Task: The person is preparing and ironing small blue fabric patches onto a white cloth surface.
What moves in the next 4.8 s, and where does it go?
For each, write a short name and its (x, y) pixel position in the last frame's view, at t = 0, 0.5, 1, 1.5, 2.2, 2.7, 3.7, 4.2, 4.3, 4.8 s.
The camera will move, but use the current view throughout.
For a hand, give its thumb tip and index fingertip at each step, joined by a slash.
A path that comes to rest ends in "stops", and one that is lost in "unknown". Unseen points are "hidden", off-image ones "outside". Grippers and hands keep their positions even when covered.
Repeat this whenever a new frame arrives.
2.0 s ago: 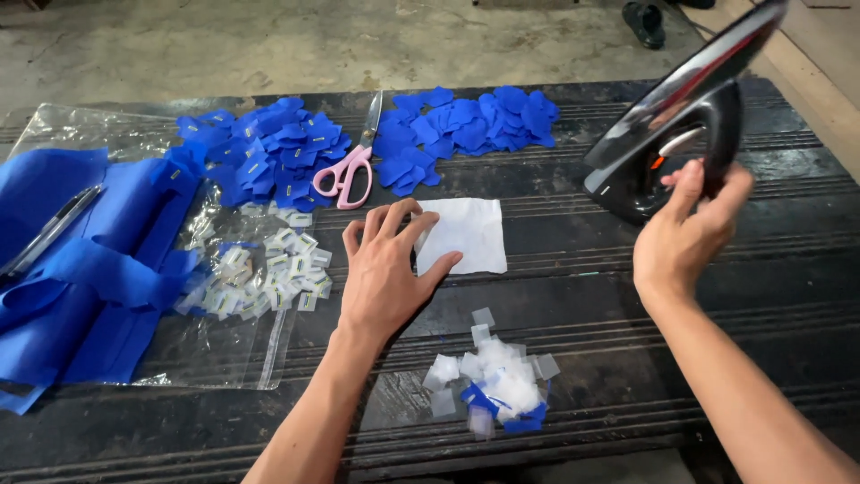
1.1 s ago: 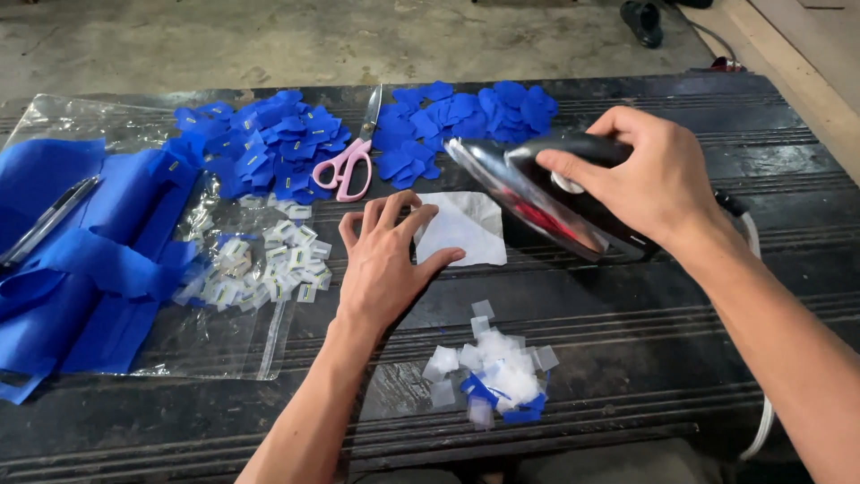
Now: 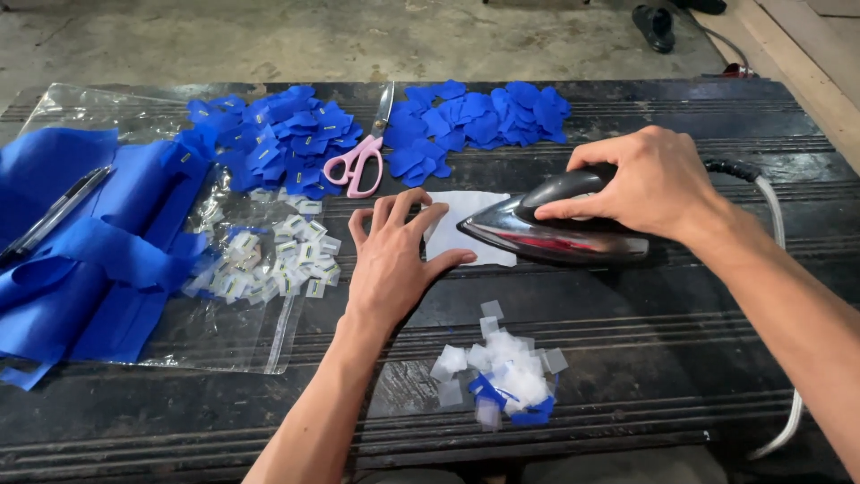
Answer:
black electric iron: (562, 222) (560, 228) (560, 223) (561, 231) (557, 230) (603, 160) (664, 112) stops
left hand: (473, 255)/(446, 212) (472, 255)/(445, 212) (471, 255)/(445, 214) (473, 256)/(446, 212) (472, 256)/(446, 212) (474, 257)/(446, 213) (474, 255)/(445, 206) (485, 283)/(469, 226) (475, 272)/(468, 230) (481, 276)/(463, 244)
right hand: (544, 214)/(580, 185) (551, 223)/(580, 193) (544, 213)/(579, 190) (552, 226)/(580, 195) (548, 225)/(575, 189) (611, 121)/(631, 131) (672, 140)/(705, 167) (538, 215)/(545, 204) (536, 222)/(541, 212) (533, 217)/(533, 213)

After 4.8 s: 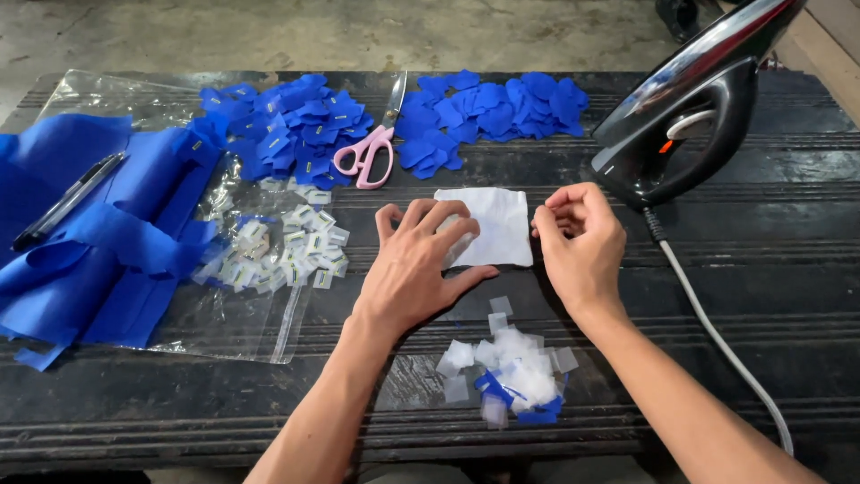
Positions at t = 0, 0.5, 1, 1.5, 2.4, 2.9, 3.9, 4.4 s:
white cloth square: (484, 226) (485, 219) (474, 204) (465, 193) (421, 199) (409, 187) stops
left hand: (491, 271)/(474, 238) (481, 260)/(477, 254) (461, 220)/(457, 217) (440, 207)/(440, 205) (428, 205)/(408, 209) (440, 207)/(434, 202) (460, 243)/(460, 220) (461, 243)/(459, 218)
right hand: (546, 212)/(547, 208) (541, 212)/(543, 209) (507, 225)/(496, 223) (493, 232)/(483, 230) (486, 234)/(484, 232) (487, 231)/(487, 220) (475, 234)/(477, 218) (476, 227)/(476, 215)

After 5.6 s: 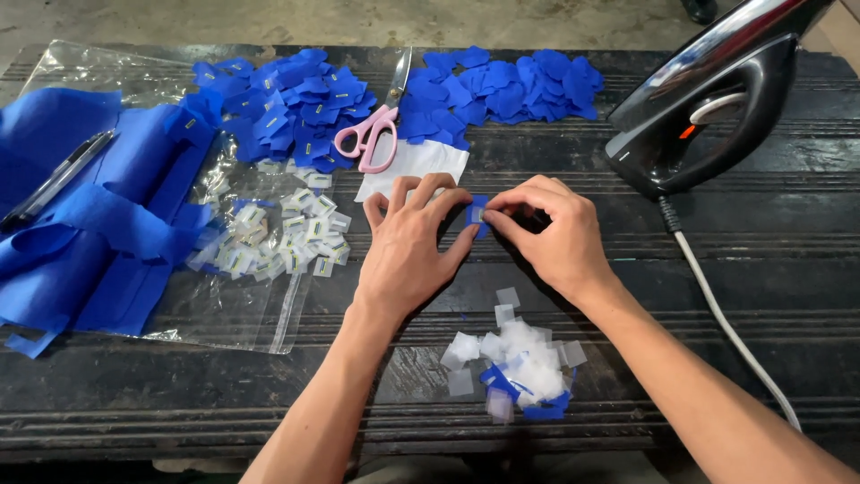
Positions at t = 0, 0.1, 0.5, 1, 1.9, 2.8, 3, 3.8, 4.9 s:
clear backing film square: (480, 214) (480, 215) (507, 257) hidden hidden hidden hidden hidden hidden
left hand: (469, 232)/(465, 205) (470, 232)/(466, 206) (469, 229)/(465, 206) (473, 220)/(468, 207) (467, 209)/(473, 165) (475, 218)/(465, 164) (473, 216)/(465, 166) (471, 211)/(470, 191) (441, 181)/(448, 159)
right hand: (486, 213)/(487, 205) (485, 213)/(488, 208) (510, 256)/(516, 250) (511, 264)/(510, 256) (490, 211)/(494, 176) (484, 212)/(490, 189) (481, 210)/(486, 190) (485, 206)/(490, 186) (499, 193)/(488, 185)

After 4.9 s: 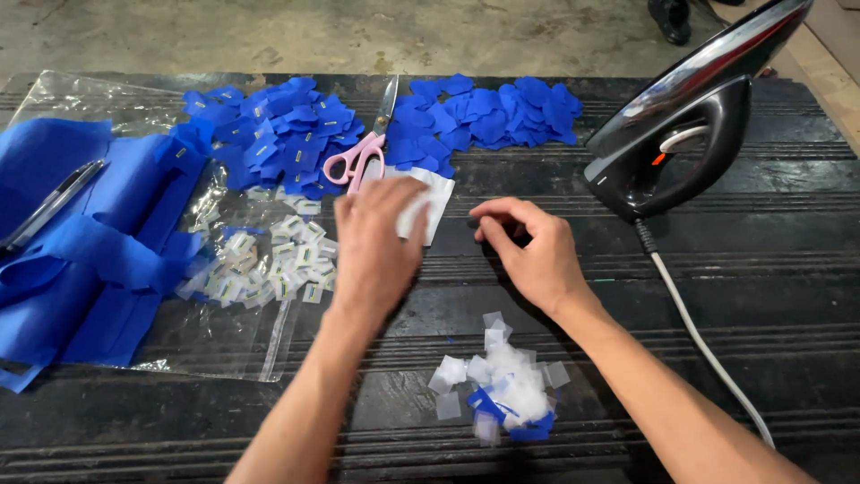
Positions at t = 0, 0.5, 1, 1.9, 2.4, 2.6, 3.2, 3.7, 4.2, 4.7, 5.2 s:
small blue fabric patch: hidden hidden (474, 213) (474, 236) (481, 242) (481, 242) (481, 242) (481, 242) (481, 242) (481, 242) (475, 239)
small clear transfer label: hidden hidden hidden hidden hidden hidden (353, 209) (490, 220) (487, 226) stops
left hand: (426, 210)/(432, 189) (445, 217)/(433, 221) (442, 217)/(433, 217) (433, 226)/(435, 218) (351, 233)/(342, 224) (341, 245)/(324, 245) (358, 208)/(350, 217) (489, 218)/(490, 219) (479, 221)/(487, 213) (472, 222)/(481, 215) (465, 232)/(469, 210)
right hand: (482, 222)/(471, 214) (454, 194)/(452, 176) (488, 214)/(478, 210) (485, 230)/(485, 221) (494, 220)/(490, 212) (493, 222)/(491, 213) (493, 220)/(489, 213) (489, 225)/(490, 220) (496, 220)/(492, 226) (479, 239)/(483, 229) (483, 231)/(486, 221)

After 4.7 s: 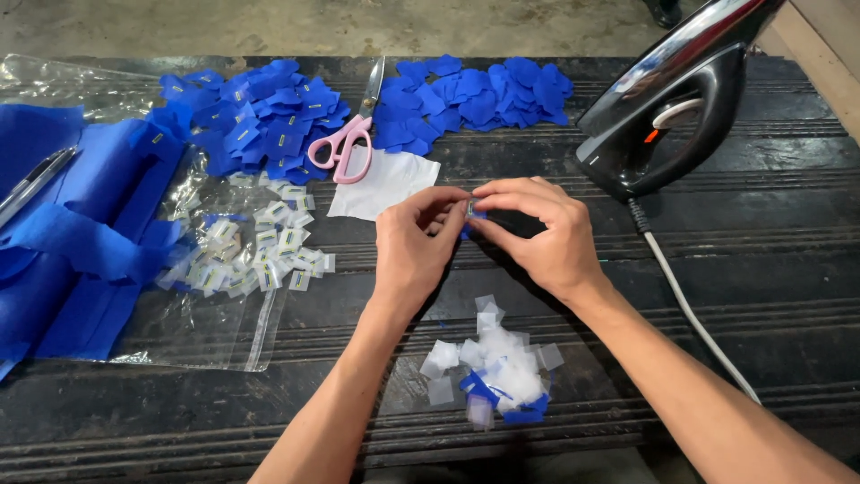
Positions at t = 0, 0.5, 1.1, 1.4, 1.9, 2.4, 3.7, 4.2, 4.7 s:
left hand: (461, 203)/(470, 195) (454, 212)/(458, 190) (452, 231)/(448, 205) stops

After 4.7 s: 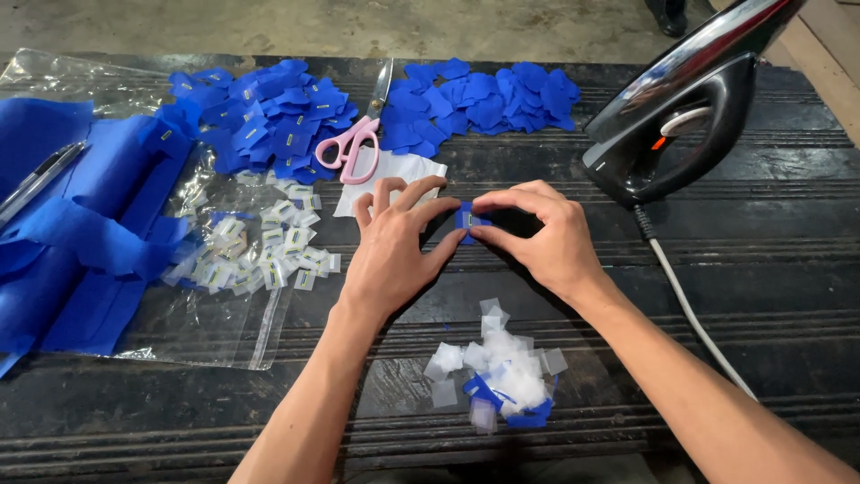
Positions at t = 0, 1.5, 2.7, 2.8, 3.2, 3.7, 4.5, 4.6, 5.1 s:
black electric iron: (679, 106) (679, 106) (679, 106) (679, 106) (679, 106) (679, 106) (687, 101) (688, 98) (592, 122)
white cloth square: (390, 186) (398, 189) (467, 211) (468, 214) stops
left hand: (456, 235)/(457, 208) (412, 230)/(412, 189) (433, 219)/(424, 204) (433, 220)/(422, 203) (432, 220)/(423, 204) (466, 240)/(450, 204) stops
right hand: (471, 229)/(475, 203) (490, 209)/(494, 188) (514, 185)/(497, 189) (510, 186)/(502, 188) (493, 222)/(499, 203) (492, 223)/(498, 203) (680, 151)/(719, 156) (690, 140)/(700, 146) (619, 97)/(636, 106)

